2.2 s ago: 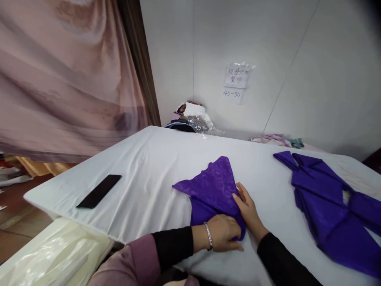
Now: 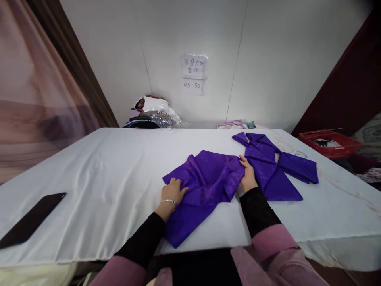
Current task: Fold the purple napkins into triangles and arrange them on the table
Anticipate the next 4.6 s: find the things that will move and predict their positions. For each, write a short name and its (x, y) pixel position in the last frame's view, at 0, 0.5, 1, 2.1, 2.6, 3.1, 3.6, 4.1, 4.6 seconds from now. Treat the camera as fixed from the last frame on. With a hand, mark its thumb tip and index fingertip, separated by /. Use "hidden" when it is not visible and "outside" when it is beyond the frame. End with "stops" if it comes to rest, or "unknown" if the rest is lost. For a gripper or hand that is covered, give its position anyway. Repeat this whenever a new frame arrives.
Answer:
purple patterned napkin: (202, 187) (185, 161) (185, 165) (173, 194) (162, 158) (191, 127) (194, 178) (193, 185) (186, 187)
left hand: (186, 188)/(182, 185) (149, 146)/(147, 144) (174, 188)/(174, 179) (150, 246)/(142, 262) (127, 117)/(115, 125) (116, 148)/(119, 145) (138, 209)/(143, 205) (133, 219)/(143, 206) (191, 234)/(198, 219)
right hand: (239, 162)/(240, 155) (230, 163)/(231, 155) (219, 177)/(219, 165) (203, 185)/(202, 169) unknown

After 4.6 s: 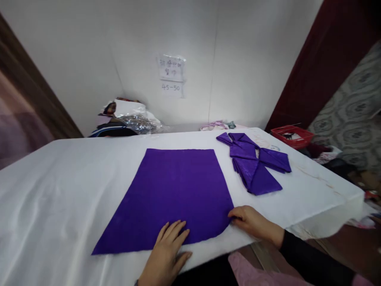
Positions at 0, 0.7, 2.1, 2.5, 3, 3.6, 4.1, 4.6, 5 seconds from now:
purple patterned napkin: (176, 197) (178, 193) (178, 206) (178, 199) (174, 184) (173, 181) (174, 184) stops
left hand: (186, 250)/(192, 230) (210, 229)/(217, 224) (185, 256)/(192, 265) (173, 213)/(177, 217) (158, 162)/(160, 158) (155, 160)/(157, 159) (157, 163)/(157, 161) (157, 163)/(155, 160) (169, 163)/(167, 158)
right hand: (235, 221)/(226, 219) (228, 217)/(222, 216) (237, 214)/(232, 214) (224, 199)/(223, 201) (197, 161)/(198, 164) (187, 157)/(187, 159) (189, 159)/(188, 161) (187, 159)/(186, 159) (175, 170)/(173, 164)

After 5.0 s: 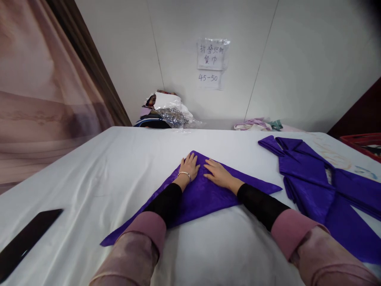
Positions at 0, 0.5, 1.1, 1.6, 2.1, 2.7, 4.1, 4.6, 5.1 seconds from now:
purple patterned napkin: (199, 191) (202, 187) (205, 183) (197, 185) (198, 185) (195, 186) (182, 200) (176, 204) (173, 207)
left hand: (199, 165)/(196, 157) (200, 164)/(194, 158) (205, 185)/(201, 173) (187, 211)/(179, 193) (143, 218)/(134, 205) (126, 230)/(120, 234) (120, 234)/(116, 221) (114, 240)/(114, 224) (111, 243)/(112, 226)
right hand: (205, 175)/(203, 166) (221, 178)/(220, 167) (218, 205)/(214, 185) (222, 208)/(218, 189) (267, 190)/(266, 180) (272, 180)/(278, 178) (135, 212)/(126, 202) (113, 233)/(106, 222) (115, 238)/(98, 229)

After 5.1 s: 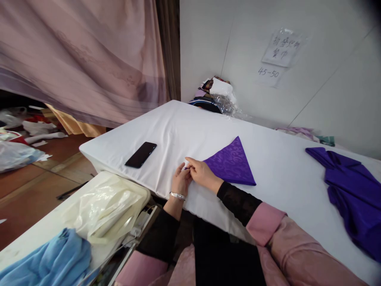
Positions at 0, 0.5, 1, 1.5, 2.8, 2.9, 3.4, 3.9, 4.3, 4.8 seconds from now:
left hand: (190, 170)/(185, 163) (188, 169)/(186, 162) (187, 169)/(184, 161) (183, 169)/(180, 161) (225, 192)/(223, 176) (214, 185)/(212, 171) (231, 196)/(235, 184) (225, 176)/(227, 176) (218, 178)/(223, 176) (221, 188)/(222, 176)
right hand: (192, 168)/(184, 159) (220, 168)/(216, 158) (233, 184)/(231, 169) (259, 180)/(255, 172) (247, 201)/(242, 181) (247, 201)/(242, 181) (247, 200)/(242, 180) (243, 182)/(239, 179) (244, 183)/(237, 182) (239, 189)/(236, 179)

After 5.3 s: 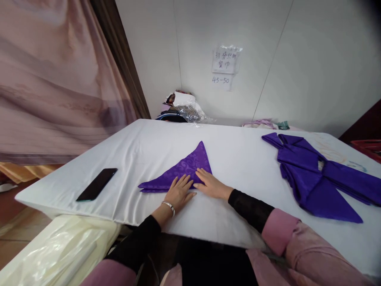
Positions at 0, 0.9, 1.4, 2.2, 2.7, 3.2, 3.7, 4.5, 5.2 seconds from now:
left hand: (195, 194)/(194, 182) (209, 200)/(209, 184) (209, 201)/(210, 184) (210, 200)/(210, 185) (211, 200)/(210, 186) (211, 199)/(208, 183) (171, 186)/(174, 182) (158, 195)/(167, 185) (153, 192)/(163, 184)
right hand: (193, 186)/(195, 172) (194, 156)/(199, 149) (206, 146)/(206, 149) (202, 147)/(203, 143) (197, 155)/(201, 148) (199, 179)/(197, 168) (200, 192)/(197, 180) (201, 191)/(198, 180) (204, 190)/(199, 181)

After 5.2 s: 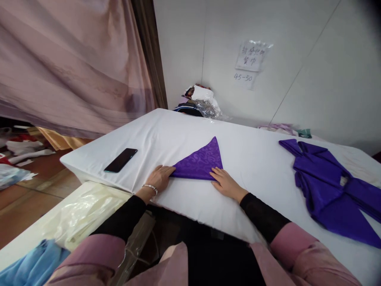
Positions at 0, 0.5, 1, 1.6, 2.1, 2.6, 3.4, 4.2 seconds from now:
left hand: (167, 176)/(176, 170) (174, 172)/(180, 170) (168, 178)/(177, 172) (170, 173)/(175, 172) (171, 179)/(177, 180) (178, 162)/(180, 160) (199, 139)/(196, 136) (206, 142)/(203, 137)
right hand: (213, 182)/(209, 173) (211, 179)/(207, 174) (210, 183)/(207, 176) (216, 182)/(207, 176) (214, 182)/(205, 175) (223, 186)/(215, 178) (223, 177)/(221, 179) (224, 174)/(225, 180)

